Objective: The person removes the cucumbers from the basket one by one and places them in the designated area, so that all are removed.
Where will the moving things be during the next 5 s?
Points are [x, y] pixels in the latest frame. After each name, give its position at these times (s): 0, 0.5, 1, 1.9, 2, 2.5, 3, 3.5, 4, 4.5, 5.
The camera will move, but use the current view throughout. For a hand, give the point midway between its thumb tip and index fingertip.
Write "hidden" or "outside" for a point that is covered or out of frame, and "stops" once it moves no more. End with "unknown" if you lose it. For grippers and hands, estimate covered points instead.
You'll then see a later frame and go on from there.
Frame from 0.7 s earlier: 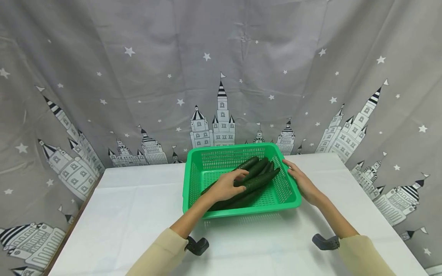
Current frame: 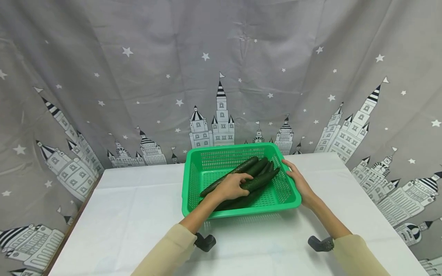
dark green cucumber: [247, 189] [249, 187] [237, 161] [176, 169] [172, 174] [166, 194] [166, 201] [167, 202] [168, 204] [173, 204] [173, 204]
left hand: [243, 185] [242, 184] [232, 158] [167, 158] [162, 162] [157, 181] [156, 189] [157, 190] [157, 191] [155, 187] [176, 172]

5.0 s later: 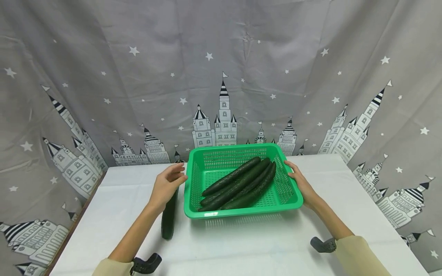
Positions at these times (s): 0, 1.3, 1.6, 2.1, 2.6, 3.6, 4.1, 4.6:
dark green cucumber: [237, 188] [241, 184] [241, 183] [224, 163] [196, 154] [154, 204] [159, 207] [159, 207]
left hand: [178, 170] [237, 180] [237, 178] [226, 157] [193, 142] [149, 186] [154, 188] [155, 188]

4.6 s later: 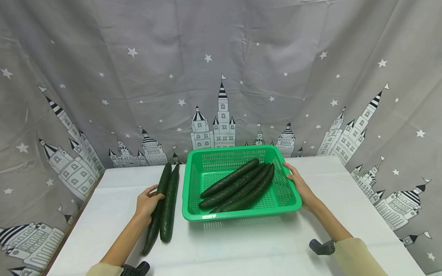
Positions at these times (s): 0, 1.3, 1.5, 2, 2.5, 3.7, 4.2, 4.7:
dark green cucumber: [251, 195] [251, 195] [251, 195] [251, 195] [254, 193] [239, 173] [221, 166] [183, 171]
left hand: [153, 190] [200, 174] [221, 180] [246, 192] [249, 196] [234, 168] [216, 161] [178, 163]

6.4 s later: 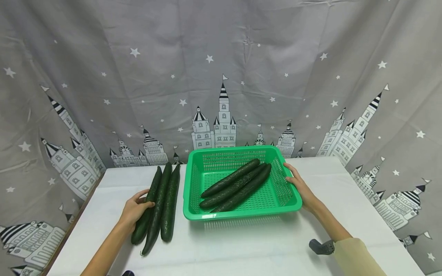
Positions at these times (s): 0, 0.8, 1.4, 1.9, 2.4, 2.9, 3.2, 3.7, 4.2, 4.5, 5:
dark green cucumber: [231, 179] [231, 179] [231, 179] [231, 179] [231, 179] [231, 179] [232, 178] [231, 177] [232, 165] [229, 157] [213, 153]
left hand: [144, 196] [145, 181] [191, 168] [222, 169] [232, 158] [236, 162] [235, 168] [233, 169] [231, 155] [227, 146] [210, 140]

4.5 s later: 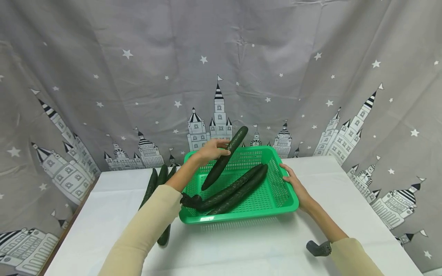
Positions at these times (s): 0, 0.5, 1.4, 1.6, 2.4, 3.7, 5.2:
dark green cucumber: [224, 159] [208, 155] [158, 174] [148, 180] [131, 203] stops
left hand: [222, 147] [206, 141] [157, 157] [146, 163] [128, 186] [129, 182] [226, 182]

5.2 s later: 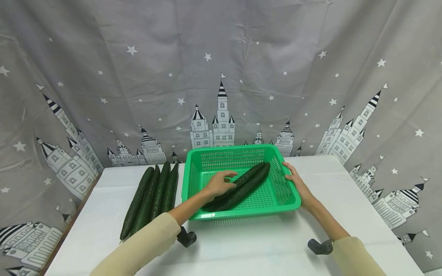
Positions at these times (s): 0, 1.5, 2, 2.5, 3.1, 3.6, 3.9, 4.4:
dark green cucumber: [235, 186] [232, 166] [214, 156] [174, 163] [125, 192] [116, 205] [119, 207] [122, 209]
left hand: [229, 180] [230, 161] [211, 149] [170, 153] [123, 176] [114, 190] [116, 191] [121, 193]

